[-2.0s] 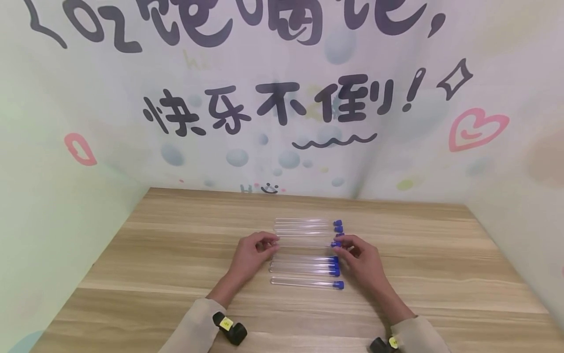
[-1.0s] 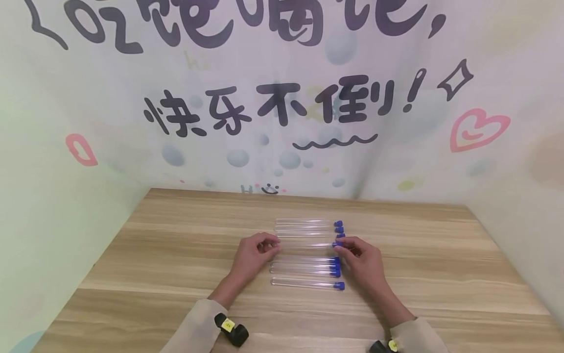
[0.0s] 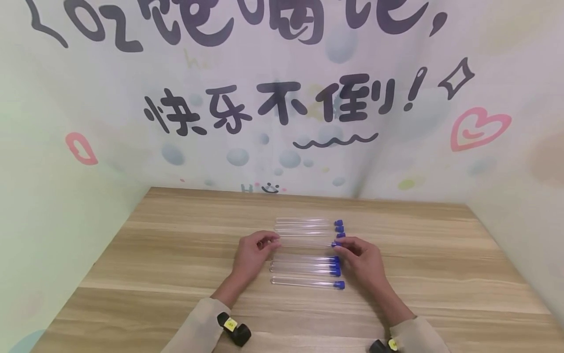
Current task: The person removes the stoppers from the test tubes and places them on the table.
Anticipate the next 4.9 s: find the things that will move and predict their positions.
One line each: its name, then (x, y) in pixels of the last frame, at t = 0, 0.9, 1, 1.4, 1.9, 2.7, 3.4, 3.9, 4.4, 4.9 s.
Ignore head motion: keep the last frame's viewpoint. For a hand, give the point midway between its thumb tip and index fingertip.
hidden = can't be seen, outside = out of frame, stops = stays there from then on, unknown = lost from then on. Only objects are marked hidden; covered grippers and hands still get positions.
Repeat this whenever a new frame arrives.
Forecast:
right hand: (334, 246) (336, 244) (336, 244) (341, 239) (343, 239) (343, 243) (343, 243) (342, 243) (343, 242) (344, 237)

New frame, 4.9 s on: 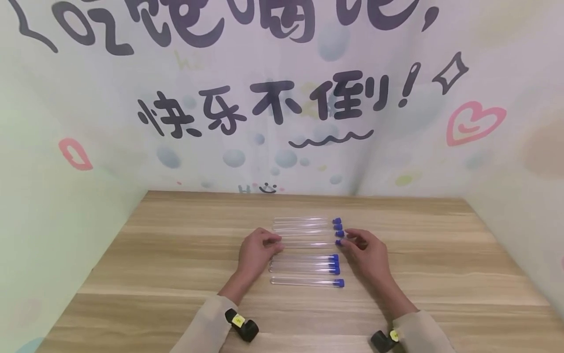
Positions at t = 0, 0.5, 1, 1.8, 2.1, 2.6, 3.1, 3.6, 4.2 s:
left hand: (281, 242) (278, 241) (274, 251) (275, 254) (275, 253) (276, 250) (278, 251) (280, 256) (278, 251)
right hand: (342, 235) (344, 237) (339, 250) stops

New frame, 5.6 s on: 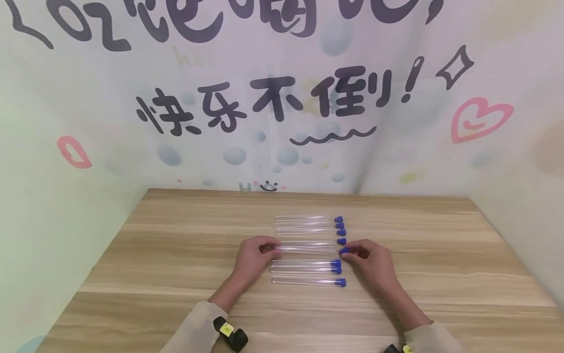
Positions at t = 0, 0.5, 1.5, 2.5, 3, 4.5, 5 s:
left hand: (282, 248) (284, 250) (283, 250) (279, 257) stops
right hand: (343, 251) (344, 251) (343, 248) (336, 256) (337, 262) (338, 259) (340, 258)

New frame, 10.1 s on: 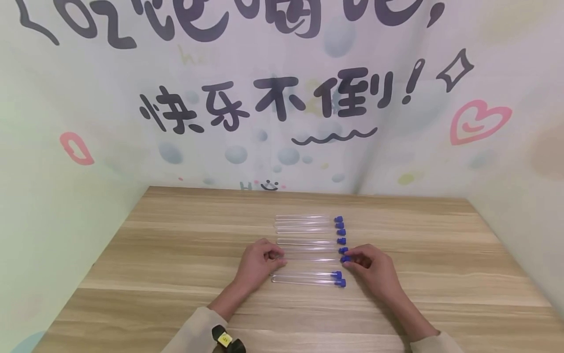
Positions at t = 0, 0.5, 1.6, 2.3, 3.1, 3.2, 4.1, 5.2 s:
clear test tube with blue stopper: (306, 274) (306, 274) (306, 274) (307, 274) (306, 271) (306, 271) (310, 265) (311, 263)
left hand: (284, 258) (284, 258) (284, 258) (279, 266) stops
right hand: (345, 259) (345, 258) (346, 257) (338, 270) (334, 274) (334, 274) (338, 267) (340, 263)

